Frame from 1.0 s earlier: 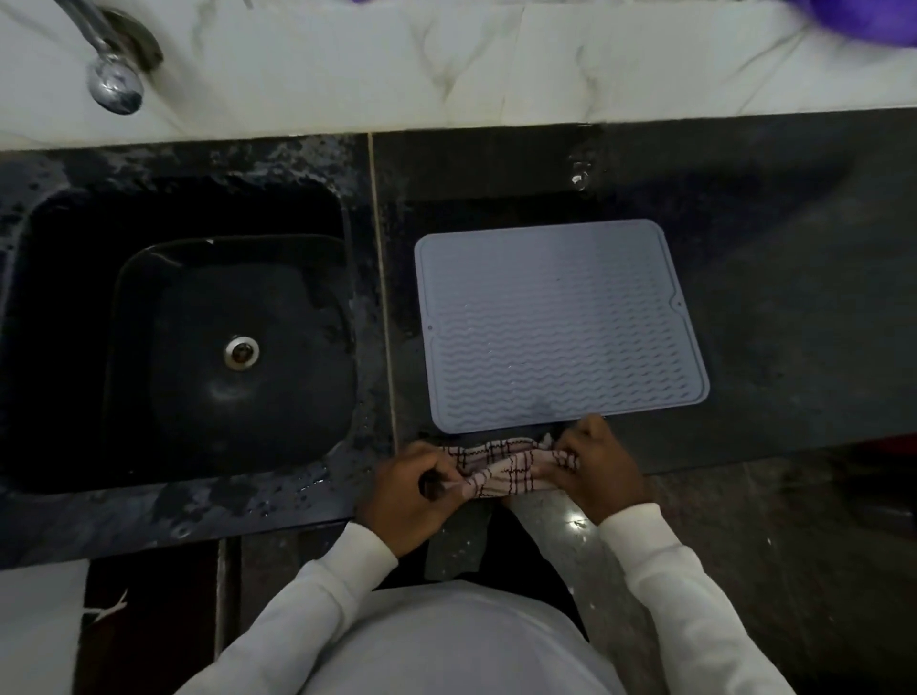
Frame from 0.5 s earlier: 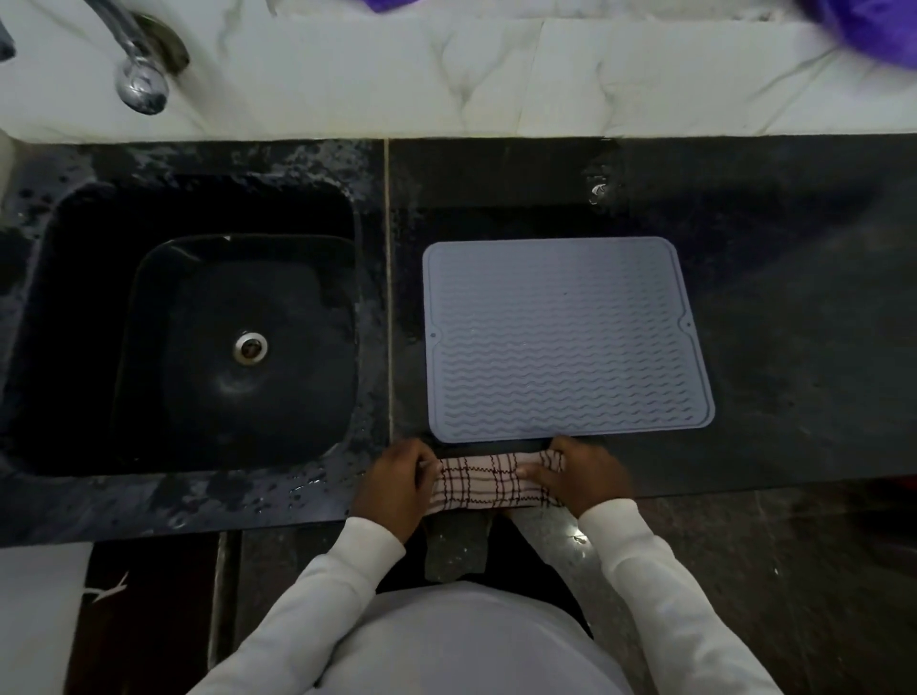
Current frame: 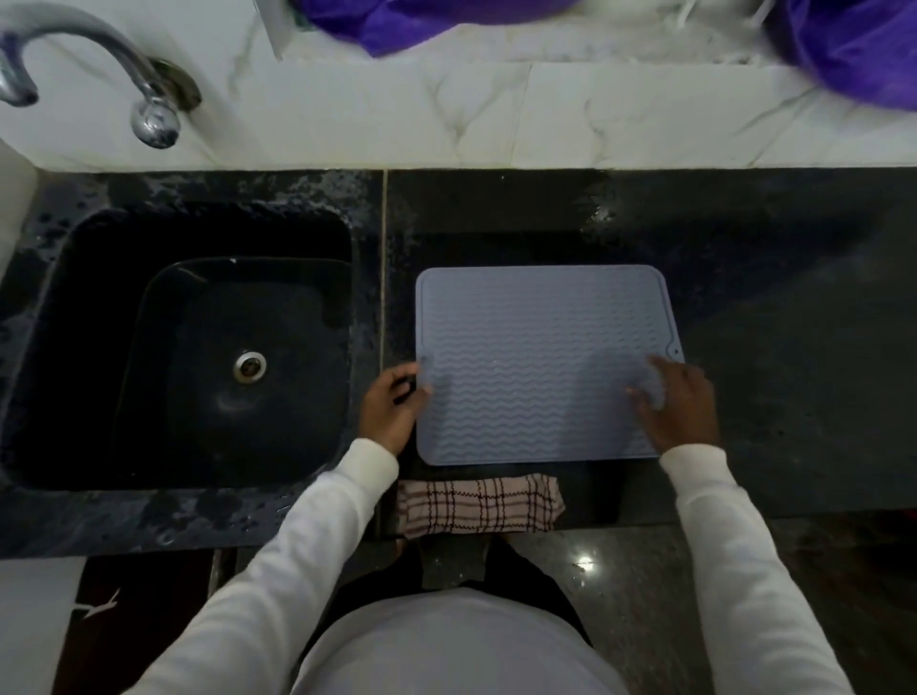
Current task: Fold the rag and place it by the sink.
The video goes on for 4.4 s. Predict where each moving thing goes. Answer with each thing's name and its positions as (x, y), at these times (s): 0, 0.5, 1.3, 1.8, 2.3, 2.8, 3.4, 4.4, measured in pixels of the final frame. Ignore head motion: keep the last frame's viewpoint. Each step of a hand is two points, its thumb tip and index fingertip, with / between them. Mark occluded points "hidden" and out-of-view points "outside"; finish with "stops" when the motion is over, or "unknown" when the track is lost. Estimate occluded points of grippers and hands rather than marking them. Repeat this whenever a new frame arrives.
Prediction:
grey-blue silicone drying mat: (550, 363) (556, 366) (555, 275) (516, 240) (518, 242) (515, 244) (512, 242) (508, 235)
left hand: (429, 388)/(423, 370) (449, 362)/(445, 330) (421, 275)/(409, 225) (401, 240)/(396, 198) (403, 246)/(399, 209) (394, 252)/(395, 212) (388, 252)/(391, 212) (407, 286)/(411, 246)
right hand: (634, 395)/(655, 367) (674, 354)/(676, 341) (672, 246)/(674, 203) (612, 233)/(609, 200) (620, 233)/(618, 203) (610, 243)/(615, 215) (609, 241)/(610, 210) (578, 262)/(587, 232)

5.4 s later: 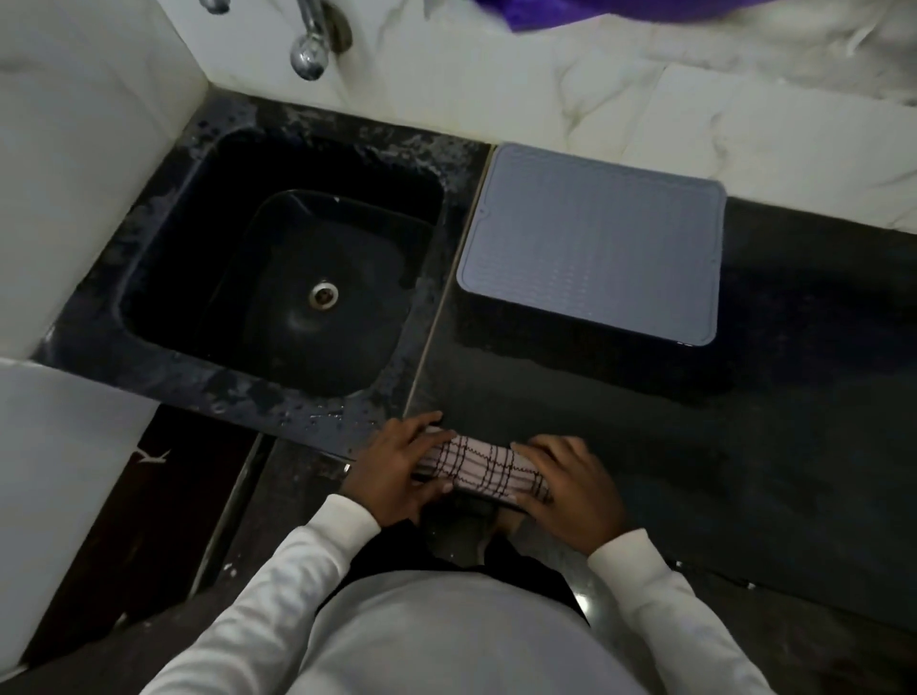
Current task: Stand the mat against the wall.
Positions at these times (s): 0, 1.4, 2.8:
plaid rag: (483, 467) (326, 365) (99, 245)
left hand: (447, 484)/(451, 433) (275, 409)/(267, 389) (93, 305)/(96, 297)
right hand: (516, 491)/(516, 446) (385, 338)/(373, 324) (159, 215)/(131, 206)

